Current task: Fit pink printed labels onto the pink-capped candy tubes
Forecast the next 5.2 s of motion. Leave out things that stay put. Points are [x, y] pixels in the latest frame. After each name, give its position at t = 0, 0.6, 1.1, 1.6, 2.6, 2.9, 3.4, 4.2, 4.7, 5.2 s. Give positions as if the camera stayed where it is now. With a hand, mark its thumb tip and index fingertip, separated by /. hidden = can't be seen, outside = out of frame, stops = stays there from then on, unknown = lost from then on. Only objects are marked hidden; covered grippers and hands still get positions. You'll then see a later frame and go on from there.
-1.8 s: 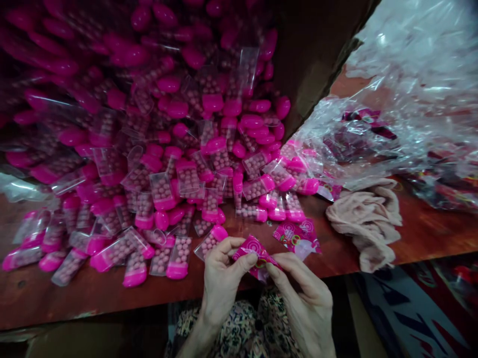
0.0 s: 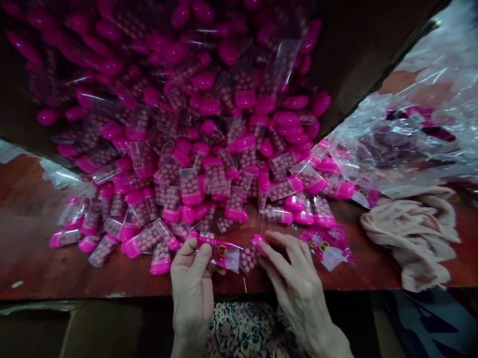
pink printed label sleeve: [219, 255] [226, 249] [231, 250] [240, 247] [240, 239] [246, 243] [251, 243] [249, 239] [248, 232] [249, 232]
pink-capped clear candy tube: [252, 255] [275, 250] [285, 254] [279, 266] [287, 264] [289, 259] [280, 264] [277, 260] [271, 259] [269, 260]
left hand: [210, 241]/[198, 242] [216, 239]/[204, 240] [222, 240]/[210, 240] [232, 237]/[223, 239] [232, 230]/[226, 228] [238, 232]/[232, 230] [239, 231]/[234, 229] [266, 245]/[251, 229] [259, 239]/[260, 238] [262, 244]/[265, 242]
right hand: [270, 258]/[257, 245] [274, 274]/[259, 256] [286, 265]/[285, 242] [280, 277]/[282, 252] [288, 273]/[286, 256] [291, 267]/[291, 255] [284, 272]/[280, 257] [281, 270]/[274, 257] [275, 269]/[269, 255] [270, 269]/[265, 254]

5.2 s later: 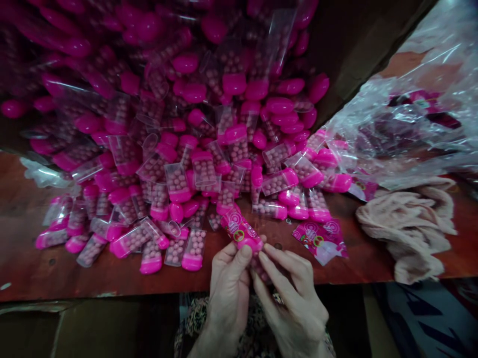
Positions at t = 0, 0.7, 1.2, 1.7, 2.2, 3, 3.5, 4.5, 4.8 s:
pink printed label sleeve: [240, 230] [239, 231] [245, 234] [253, 246] [251, 245] hidden hidden hidden hidden
pink-capped clear candy tube: [259, 259] [256, 258] [254, 256] [255, 252] [252, 250] hidden hidden hidden hidden
pink printed label sleeve: [318, 241] [318, 241] [318, 241] [318, 241] [318, 241] [318, 241] [318, 242] [272, 264] [264, 263]
left hand: [253, 242]/[256, 239] [249, 241]/[252, 242] [259, 247]/[260, 255] [268, 262]/[271, 259] [262, 258]/[260, 244] unknown
right hand: [261, 266]/[256, 252] [256, 268]/[255, 251] [254, 275]/[265, 248] [263, 272]/[272, 253] [270, 269]/[265, 256] [299, 258]/[302, 246] [332, 245]/[329, 236] [282, 264]/[276, 271] [270, 269]/[266, 260]

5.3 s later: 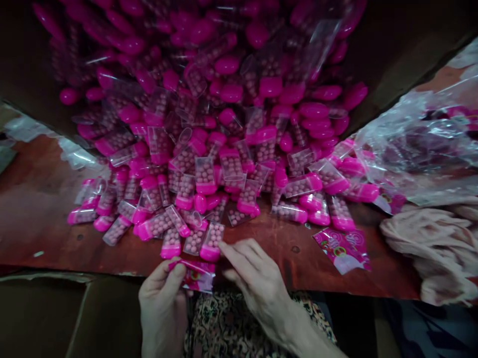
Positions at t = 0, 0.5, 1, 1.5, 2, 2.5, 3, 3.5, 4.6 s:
pink printed label sleeve: [194, 274] [189, 260] [230, 250] [234, 249] [237, 247] [242, 249] [239, 246] [237, 240] [246, 232]
pink-capped clear candy tube: [212, 241] [228, 255] [272, 264] [272, 264] [284, 254] [277, 236] [275, 238] [277, 259] [275, 259]
left hand: [186, 262]/[183, 263] [181, 245]/[179, 252] [218, 238]/[215, 244] [225, 235]/[221, 240] [226, 234]/[223, 239] [233, 234]/[232, 243] [229, 231]/[226, 242] [227, 228]/[222, 235] [248, 230]/[234, 216]
right hand: [230, 268]/[214, 248] [226, 256]/[232, 247] [256, 261]/[273, 263] [257, 262]/[273, 264] [271, 251]/[282, 249] [264, 261]/[266, 237] [280, 242]/[281, 228] [270, 261]/[279, 253] [268, 262]/[278, 252]

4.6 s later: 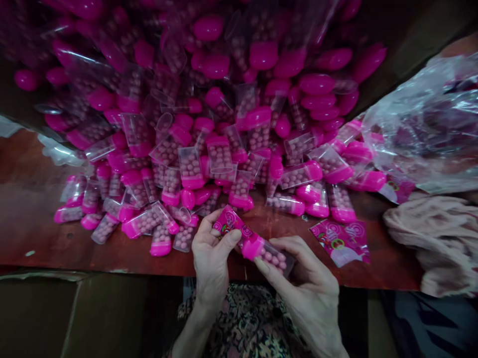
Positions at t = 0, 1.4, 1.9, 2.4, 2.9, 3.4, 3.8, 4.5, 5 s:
pink printed label sleeve: [235, 230] [235, 225] [238, 229] [245, 226] [240, 224] [229, 218] [227, 220] [225, 225] [235, 233]
pink-capped clear candy tube: [267, 256] [264, 251] [268, 251] [271, 248] [264, 249] [254, 242] [252, 243] [247, 248] [253, 247]
left hand: [238, 226]/[224, 210] [244, 237]/[234, 217] [254, 242]/[240, 223] [252, 237]/[244, 221] [250, 238]/[245, 223] [240, 230]/[238, 223] [243, 235]/[242, 230] [246, 236]/[251, 233] [254, 243]/[258, 243]
right hand: [260, 258]/[270, 249] [258, 254]/[260, 234] [257, 252]/[261, 235] [261, 250]/[265, 232] [254, 252]/[259, 231] [254, 258]/[257, 235] [252, 258]/[255, 236] [247, 263]/[251, 236] [252, 262]/[259, 240]

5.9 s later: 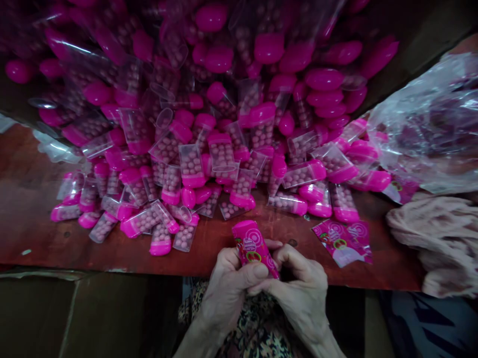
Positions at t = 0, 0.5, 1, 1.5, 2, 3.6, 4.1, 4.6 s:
pink printed label sleeve: [255, 251] [242, 242] [246, 246] [243, 250] [239, 260] hidden hidden hidden
pink-capped clear candy tube: [255, 252] [242, 243] [246, 246] [243, 250] [239, 260] hidden hidden hidden
left hand: [270, 264]/[275, 246] [256, 248]/[264, 238] [241, 241]/[232, 219] [228, 237]/[221, 230] [224, 241]/[220, 234] unknown
right hand: [246, 267]/[276, 281] [255, 263]/[252, 248] [260, 254]/[255, 269] [249, 265]/[246, 260] [245, 272]/[245, 262] [439, 255]/[464, 243] [468, 265]/[427, 255] [451, 263]/[469, 255]

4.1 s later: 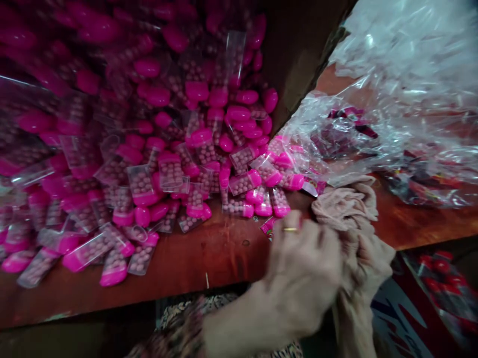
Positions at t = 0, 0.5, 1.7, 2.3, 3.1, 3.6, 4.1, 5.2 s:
pink printed label sleeve: [269, 227] [269, 227] [280, 231] [286, 230] [305, 233] [319, 234] [297, 240] [246, 253]
left hand: [324, 251]/[333, 242] [325, 245]/[334, 237] [272, 247]/[277, 248] [276, 229]/[279, 235] [274, 231]/[276, 230] [285, 240]/[285, 237] [297, 237]/[292, 227] [253, 241]/[245, 250]
right hand: [349, 235]/[335, 234] [342, 236]/[354, 228] [292, 233]/[290, 232] [292, 235]/[297, 227] [312, 238]/[316, 238] [318, 238]/[320, 239] unknown

